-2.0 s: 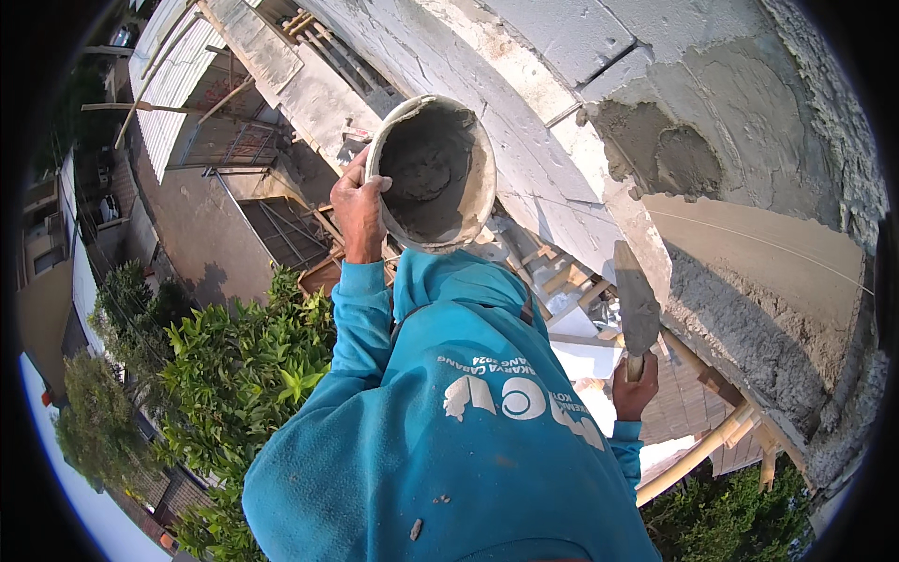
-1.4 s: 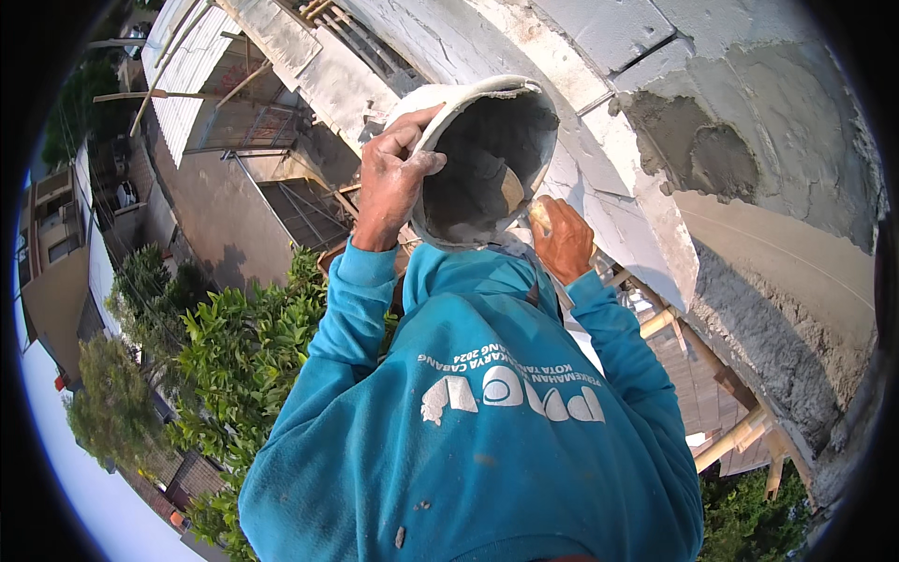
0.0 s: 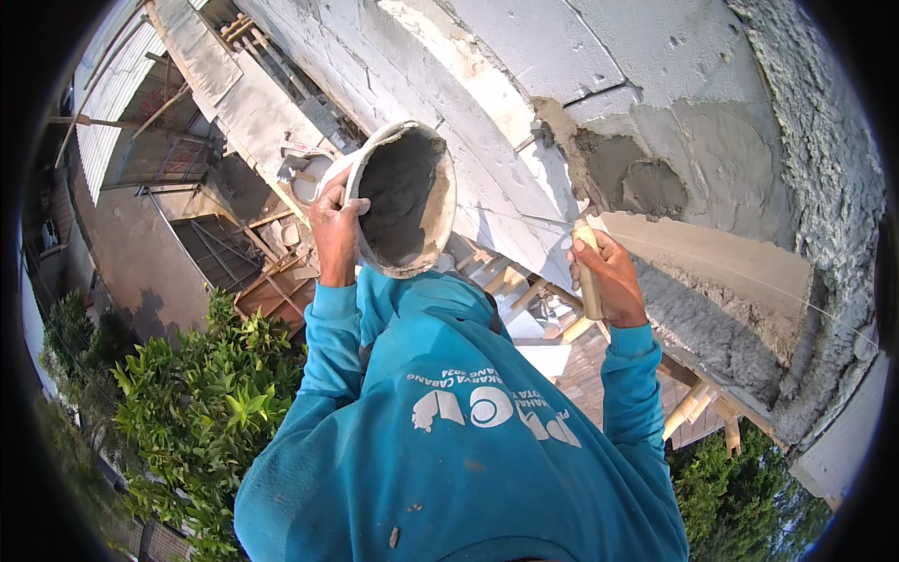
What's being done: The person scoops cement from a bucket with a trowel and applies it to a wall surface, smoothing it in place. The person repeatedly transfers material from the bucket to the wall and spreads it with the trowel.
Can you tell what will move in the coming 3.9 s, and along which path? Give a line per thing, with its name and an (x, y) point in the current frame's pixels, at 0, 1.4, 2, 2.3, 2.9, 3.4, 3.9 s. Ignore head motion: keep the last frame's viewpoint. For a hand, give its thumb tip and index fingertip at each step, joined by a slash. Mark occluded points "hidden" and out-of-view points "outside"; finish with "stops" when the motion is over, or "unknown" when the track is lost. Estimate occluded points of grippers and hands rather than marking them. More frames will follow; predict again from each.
white cement bucket: (399, 198) (314, 193) (317, 139) (324, 132) (331, 134) (329, 129) (333, 126)
wooden-handled trowel: (576, 190) (539, 219) (610, 169) (599, 170) (591, 128) (506, 150) (562, 131)
left hand: (362, 208)/(362, 182) (258, 211)/(253, 174) (263, 157)/(260, 126) (273, 141)/(274, 111) (278, 141)/(283, 112) (278, 137)/(281, 107) (280, 134)/(285, 102)
right hand: (575, 242)/(572, 246) (523, 280)/(532, 263) (605, 237)/(606, 236) (596, 235)/(597, 232) (610, 199)/(613, 198) (506, 198)/(524, 189) (558, 189)/(577, 190)

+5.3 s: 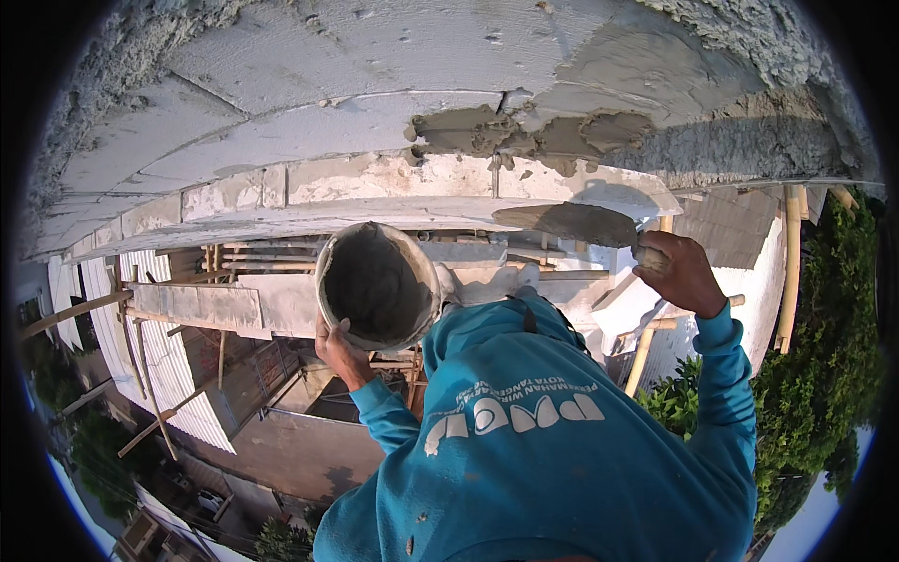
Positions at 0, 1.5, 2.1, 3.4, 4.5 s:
white cement bucket: (378, 287) (423, 306) (436, 291) (412, 291) (401, 330)
wooden-handled trowel: (590, 225) (659, 130) (651, 251) (479, 210) (441, 161)
left hand: (347, 328)/(325, 299) (393, 353)/(369, 330) (412, 329)/(389, 305) (396, 329)/(384, 312) (393, 368)/(371, 350)
right hand: (639, 274)/(640, 243) (694, 197)/(680, 166) (657, 298)/(662, 286) (520, 251)/(523, 240) (481, 173)/(484, 181)

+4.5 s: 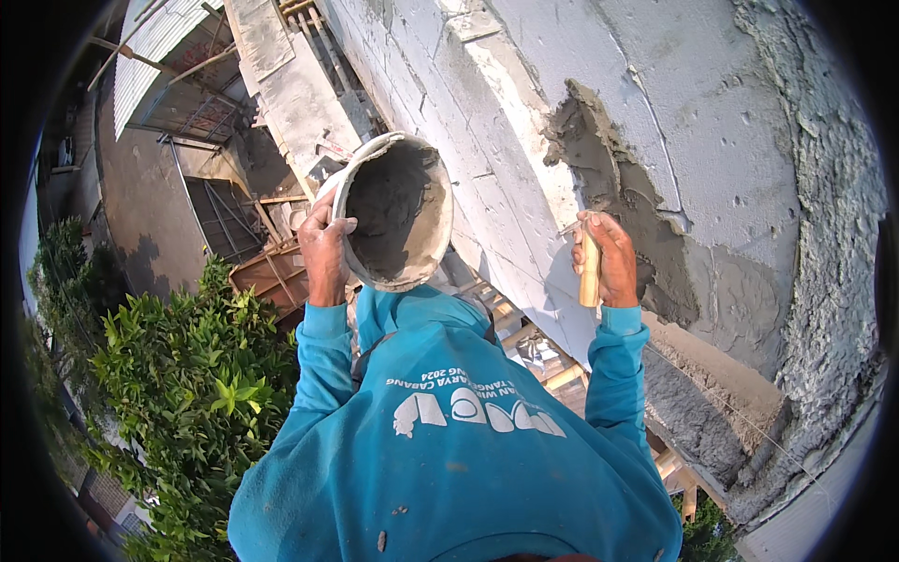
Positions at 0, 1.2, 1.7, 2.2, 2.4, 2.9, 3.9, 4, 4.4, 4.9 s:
white cement bucket: (392, 212) (377, 203) (383, 186) (389, 180) (398, 178) (431, 189) (384, 178) (380, 180) (388, 186) (408, 192)
wooden-handled trowel: (583, 176) (569, 140) (561, 161) (606, 158) (491, 197) (407, 227) (564, 120) (574, 127) (598, 197) (649, 250)
left hand: (349, 227)/(349, 194) (337, 219)/(336, 186) (340, 201)/(341, 166) (344, 189)/(351, 174) (354, 182)/(363, 153) (387, 183)/(379, 182) (334, 182)/(341, 170) (325, 187)/(333, 174) (327, 186)/(336, 149) (348, 185)/(360, 151)
right hand: (593, 215)/(579, 219) (578, 184)/(566, 192) (566, 194)/(562, 202) (586, 213)/(583, 213) (524, 255)/(533, 234) (437, 262)/(443, 246) (562, 159)/(550, 164) (571, 178)/(559, 179) (592, 244)/(578, 239) (645, 286)/(629, 277)

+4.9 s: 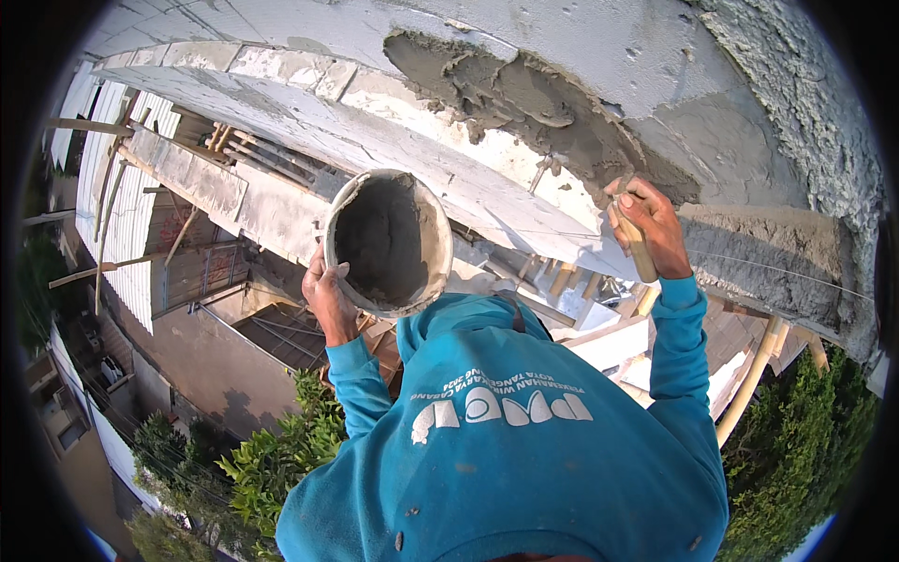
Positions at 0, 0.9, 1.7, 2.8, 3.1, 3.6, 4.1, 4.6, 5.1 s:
white cement bucket: (388, 243) (399, 255) (427, 280) (466, 270) (479, 276) (462, 250) (447, 243) (413, 234) (412, 250)
wooden-handled trowel: (607, 157) (591, 255) (581, 186) (513, 241) (473, 308) (492, 272) (524, 296) (662, 304) (640, 301)
left hand: (338, 271)/(330, 238) (348, 282)/(340, 250) (384, 315)/(369, 281) (426, 295)/(409, 304) (445, 300)/(419, 308) (405, 271)/(402, 280) (392, 257)/(389, 218) (356, 252)/(352, 218) (351, 266)/(348, 236)
right hand: (623, 196)/(608, 194) (605, 315)/(609, 294) (600, 223)/(601, 227) (537, 285)/(544, 272) (501, 340)/(508, 335) (524, 316)/(513, 321) (546, 346)/(536, 349) (638, 351)/(640, 343) (632, 342)/(642, 337)

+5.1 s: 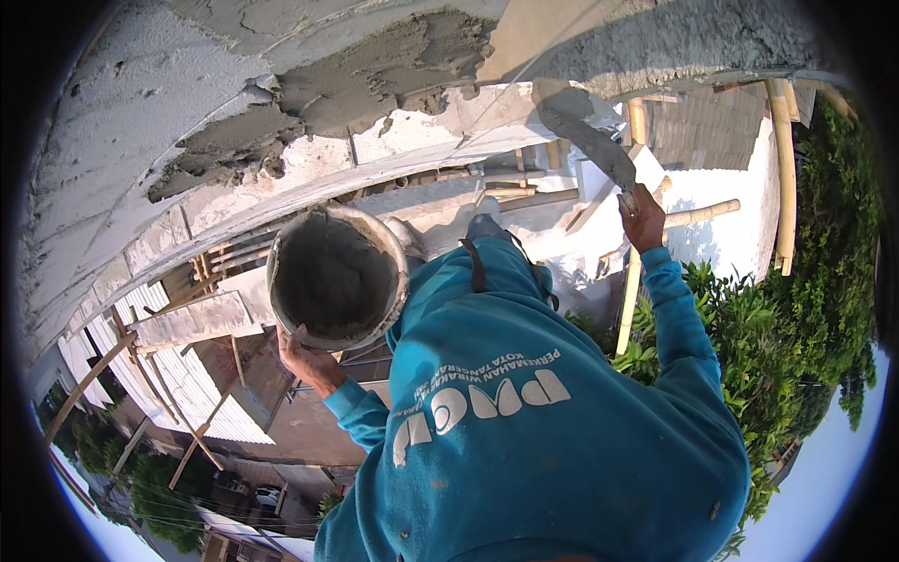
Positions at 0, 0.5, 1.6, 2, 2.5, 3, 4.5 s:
white cement bucket: (337, 277) (339, 275) (323, 272) (324, 271) (321, 268) (329, 265) (318, 267)
wooden-handled trowel: (598, 149) (538, 150) (611, 114) (588, 121) (625, 140) (639, 159) (558, 154)
left hand: (298, 333)/(283, 310) (306, 335)/(283, 310) (288, 324)/(275, 302) (291, 323)/(276, 302) (286, 322)/(275, 304) (290, 318)/(284, 299) (282, 319)/(270, 298)
right hand: (619, 199)/(626, 186) (567, 198)/(572, 180) (626, 178)/(635, 152) (613, 179)/(617, 159) (624, 189)/(635, 177) (619, 204)/(634, 198) (579, 192)/(557, 210)

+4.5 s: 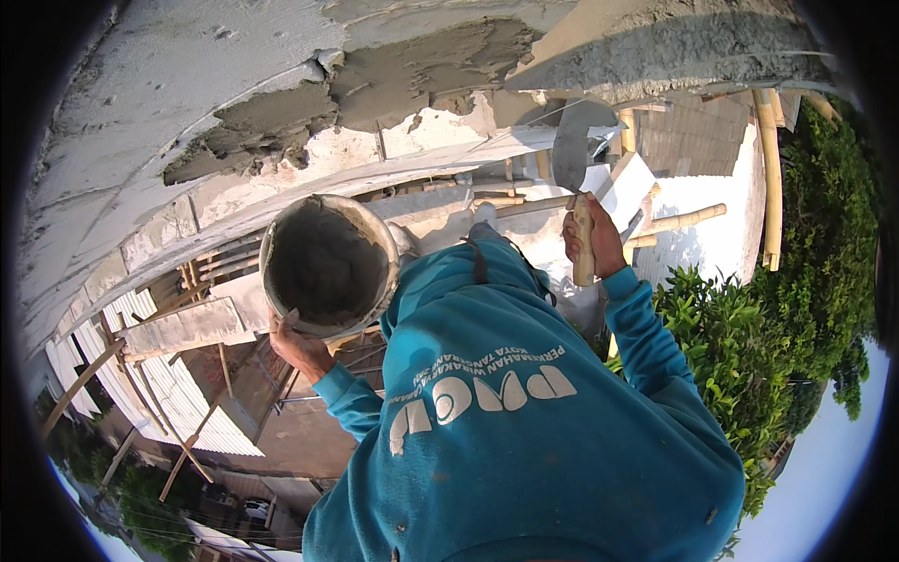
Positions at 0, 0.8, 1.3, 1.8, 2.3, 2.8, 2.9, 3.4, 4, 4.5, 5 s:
white cement bucket: (329, 266) (332, 266) (341, 265) (342, 272) (347, 288) (346, 266) (347, 264) (313, 291) (289, 274) (300, 279) (315, 294)
wooden-handled trowel: (570, 157) (590, 168) (580, 117) (480, 219) (390, 293) (383, 272) (390, 262) (473, 158) (460, 173) (566, 190) (517, 128)
left hand: (291, 319)/(278, 297) (301, 324)/(283, 303) (311, 322)/(291, 298) (324, 320)/(318, 306) (326, 330)/(326, 326) (314, 324)/(318, 330) (311, 324)/(314, 332) (285, 342)/(262, 317) (256, 328)/(248, 307) (266, 330)/(255, 309) (282, 346)/(265, 324)
right hand: (589, 192)/(569, 209) (602, 223)/(597, 229) (603, 166)/(614, 148) (525, 233)/(521, 210) (436, 286)/(429, 270) (435, 277)/(449, 281) (447, 272)/(457, 279) (488, 214)/(497, 198) (489, 235)/(495, 214) (574, 242)/(580, 232) (577, 159)/(564, 135)

